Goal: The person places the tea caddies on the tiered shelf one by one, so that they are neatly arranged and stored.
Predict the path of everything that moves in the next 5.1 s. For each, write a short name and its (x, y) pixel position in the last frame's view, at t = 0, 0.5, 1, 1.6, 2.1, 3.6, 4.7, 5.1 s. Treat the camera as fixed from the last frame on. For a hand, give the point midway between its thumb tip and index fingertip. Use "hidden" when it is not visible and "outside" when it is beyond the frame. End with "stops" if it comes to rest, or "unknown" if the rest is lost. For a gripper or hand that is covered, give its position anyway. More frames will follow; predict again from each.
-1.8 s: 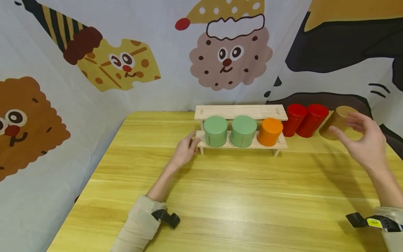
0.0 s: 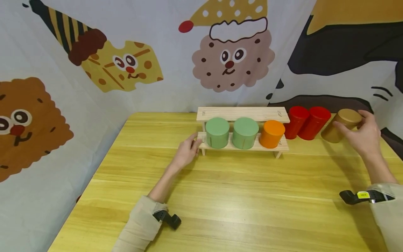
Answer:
gold tea caddy: (341, 125) (341, 126) (343, 123) (356, 114) (355, 106) (292, 100) (249, 93) (237, 94)
right hand: (354, 117) (350, 119) (354, 115) (365, 103) (360, 97) (295, 92) (249, 84) (238, 84)

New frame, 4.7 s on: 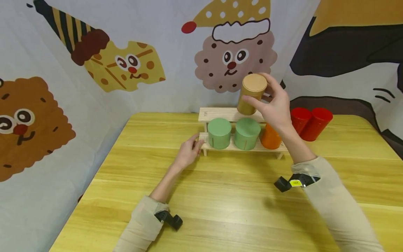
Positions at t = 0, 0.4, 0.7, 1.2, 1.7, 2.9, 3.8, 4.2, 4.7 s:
gold tea caddy: (251, 94) (239, 94) (234, 96) (223, 99) (219, 100) stops
right hand: (252, 85) (240, 85) (234, 87) (223, 91) (218, 91) (227, 91) (259, 92) (274, 98) (297, 104)

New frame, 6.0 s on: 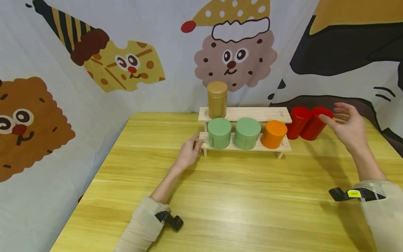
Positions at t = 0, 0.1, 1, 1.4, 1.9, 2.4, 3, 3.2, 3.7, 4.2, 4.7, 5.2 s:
red tea caddy: (316, 123) (316, 123) (317, 123) (319, 123) (330, 116) (333, 107) (319, 98) (310, 96) (288, 96) (269, 97) (258, 98) (251, 97)
right hand: (332, 109) (331, 110) (324, 116) (327, 115) (339, 108) (342, 98) (327, 89) (318, 86) (295, 85) (274, 85) (261, 88) (252, 87)

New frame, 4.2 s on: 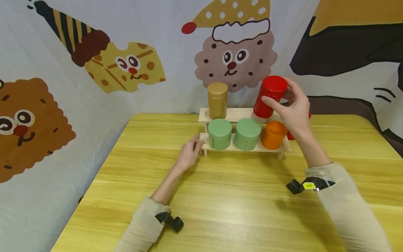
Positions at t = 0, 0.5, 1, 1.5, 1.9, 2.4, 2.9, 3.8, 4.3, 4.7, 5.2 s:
red tea caddy: (269, 97) (259, 99) (251, 98) (247, 100) stops
red tea caddy: (294, 130) (294, 130) (294, 130) (294, 130) (294, 130) (294, 130) (294, 130) (294, 130) (294, 130) (294, 130) (297, 121)
right hand: (274, 86) (261, 89) (253, 87) (250, 90) (253, 91) (264, 92) (279, 96) (303, 102) (307, 108) (304, 112) (300, 117)

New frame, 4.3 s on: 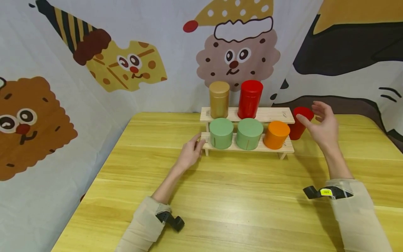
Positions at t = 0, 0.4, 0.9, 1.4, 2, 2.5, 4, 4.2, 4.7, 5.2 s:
red tea caddy: (300, 122) (300, 122) (301, 122) (301, 122) (308, 120) (313, 113) (295, 103) (288, 102) (280, 102) (281, 102)
right hand: (310, 108) (307, 112) (303, 117) (305, 117) (314, 112) (321, 103) (300, 90) (292, 91) (283, 93) (282, 93)

